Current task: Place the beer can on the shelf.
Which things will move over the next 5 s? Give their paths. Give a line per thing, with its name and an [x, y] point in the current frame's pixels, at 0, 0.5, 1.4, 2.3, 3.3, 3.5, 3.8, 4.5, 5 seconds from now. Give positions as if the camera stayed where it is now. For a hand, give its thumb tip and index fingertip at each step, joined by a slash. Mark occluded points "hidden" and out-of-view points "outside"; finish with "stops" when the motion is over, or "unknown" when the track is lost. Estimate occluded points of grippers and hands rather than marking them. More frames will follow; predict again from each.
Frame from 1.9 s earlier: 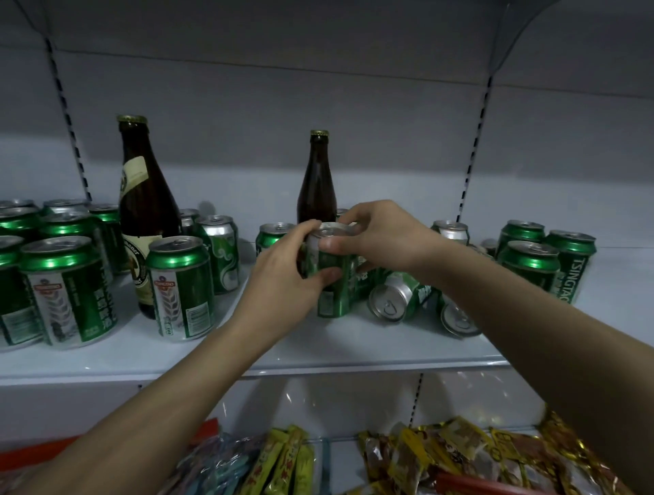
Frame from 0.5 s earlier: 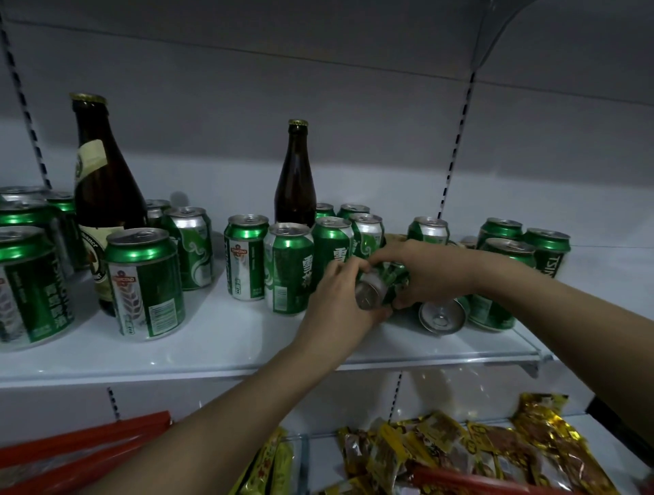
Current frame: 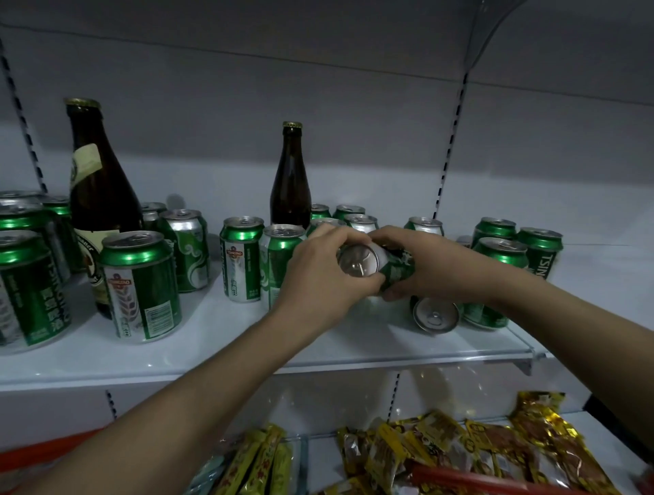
green Snow beer can: [375, 263] [324, 290] [209, 291] [206, 284] stops
green Snow beer can: [434, 310] [434, 310] [434, 310] [441, 302] [392, 250] [379, 261] [370, 280] stops
left hand: [381, 276]/[372, 243] [357, 254]/[345, 222] [223, 257]/[230, 230] [458, 311]/[431, 277] [409, 234]/[398, 198] [398, 232]/[393, 212] [385, 244]/[384, 232] [413, 222]/[415, 200] [456, 256]/[462, 233]
right hand: [380, 297]/[358, 239] [323, 304]/[327, 268] [193, 300]/[221, 272] [451, 301]/[421, 288] [385, 266]/[387, 234] [372, 266]/[377, 246] [365, 276]/[370, 259] [407, 230]/[413, 203] [506, 210]/[497, 218]

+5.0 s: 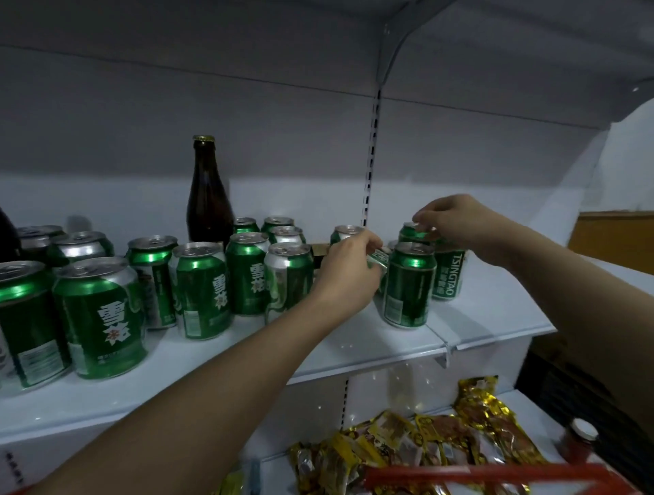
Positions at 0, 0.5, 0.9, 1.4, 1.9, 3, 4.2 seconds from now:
green Tsingtao beer can: [379, 260] [379, 260] [381, 257] [390, 229] [404, 190] [350, 287] [350, 288]
left hand: [376, 262]/[381, 240] [377, 286]/[389, 262] [378, 287]/[400, 274] [384, 271]/[393, 229] [374, 255]/[388, 231] [356, 335]/[369, 340] [342, 182]/[354, 179]
right hand: [418, 217]/[412, 224] [409, 237]/[392, 260] [398, 266]/[389, 268] [411, 229]/[399, 228] [418, 182]/[419, 176] [322, 255]/[346, 245] [380, 191]/[383, 192]

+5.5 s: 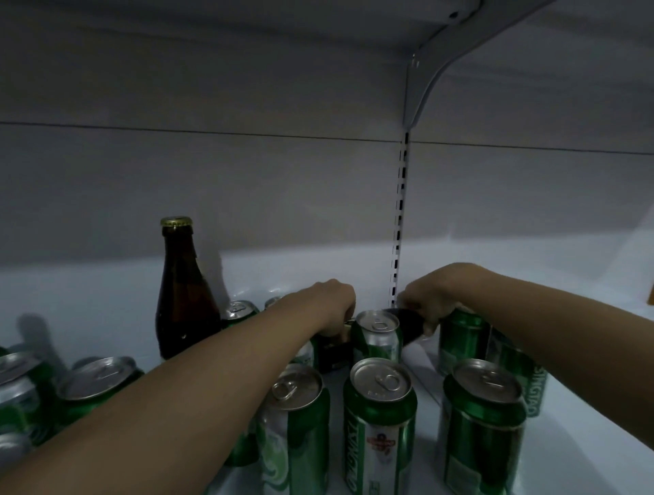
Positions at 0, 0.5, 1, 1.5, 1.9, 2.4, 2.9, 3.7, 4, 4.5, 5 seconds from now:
brown beer bottle with cream label: [353, 337] [366, 299] [350, 297] [349, 289] [352, 280] stops
left hand: [335, 328]/[347, 314] [350, 293]/[356, 284] [357, 283]/[337, 270] [334, 247]/[320, 246] [146, 252]/[144, 272] outside outside unknown
right hand: [433, 334]/[415, 320] [394, 267]/[390, 252] [358, 258]/[329, 228] [311, 193]/[310, 184] [125, 161]/[156, 192] outside outside unknown

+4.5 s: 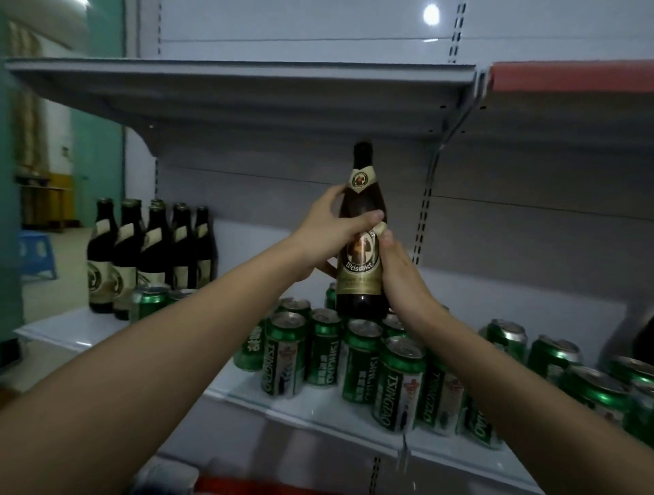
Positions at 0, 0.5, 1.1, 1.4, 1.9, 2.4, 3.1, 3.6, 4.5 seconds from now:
brown beer bottle with cream label: [362, 235] [244, 209] [214, 244] [209, 259] [212, 260] [221, 259] stops
left hand: [383, 215]/[355, 185] [254, 210]/[244, 175] [214, 240]/[220, 235] [209, 252]/[216, 250] [214, 244]/[223, 244] [259, 229]/[267, 226] [372, 256]/[365, 260] [533, 290]/[521, 294] outside
right hand: [382, 221]/[361, 231] [236, 178]/[239, 186] [205, 228]/[219, 223] [211, 246]/[221, 240] [213, 251]/[228, 244] [266, 244]/[261, 240] [378, 260]/[386, 267] [547, 286]/[553, 303] outside

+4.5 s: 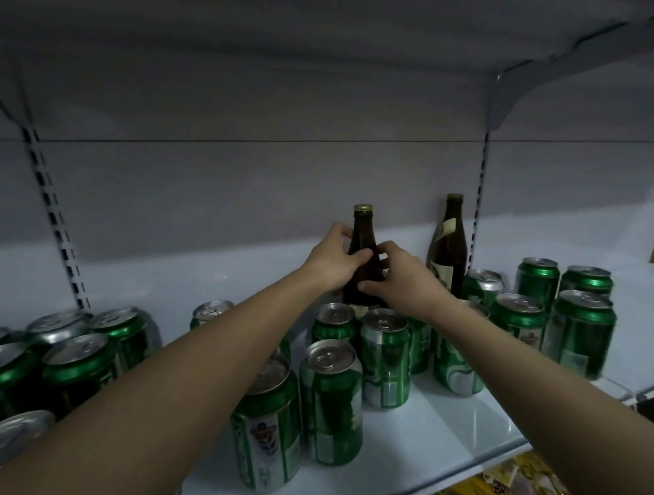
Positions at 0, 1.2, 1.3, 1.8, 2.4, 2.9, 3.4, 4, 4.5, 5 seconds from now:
brown beer bottle with cream label: [363, 267] [294, 200] [279, 200] [88, 312] hidden outside outside outside outside outside
left hand: [370, 249]/[357, 236] [297, 128]/[275, 149] [284, 117]/[263, 144] [117, 153]/[122, 152] unknown
right hand: [358, 283]/[370, 253] [276, 218]/[310, 203] [260, 216]/[300, 202] [159, 226]/[86, 305] outside outside outside outside outside outside

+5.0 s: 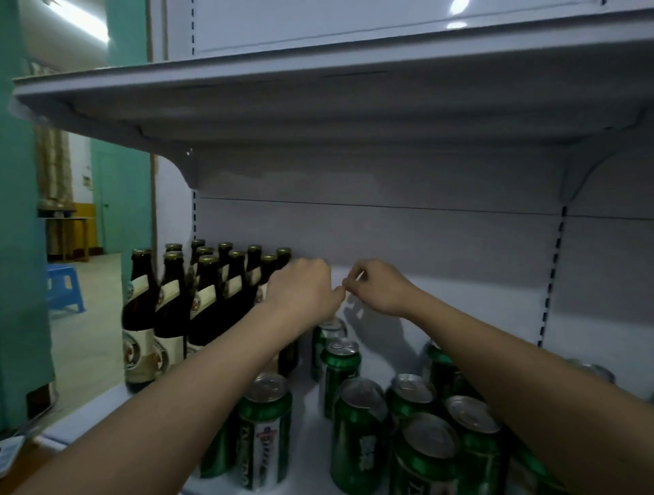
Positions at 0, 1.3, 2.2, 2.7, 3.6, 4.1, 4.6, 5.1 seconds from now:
brown beer bottle with cream label: outside outside outside outside outside outside [599, 278] [354, 237]
left hand: [343, 281]/[322, 274] outside outside outside outside outside outside/[586, 218] [388, 231]/[361, 199]
right hand: [342, 278]/[349, 285] outside outside outside outside outside [621, 172]/[594, 184] [368, 172]/[372, 184]

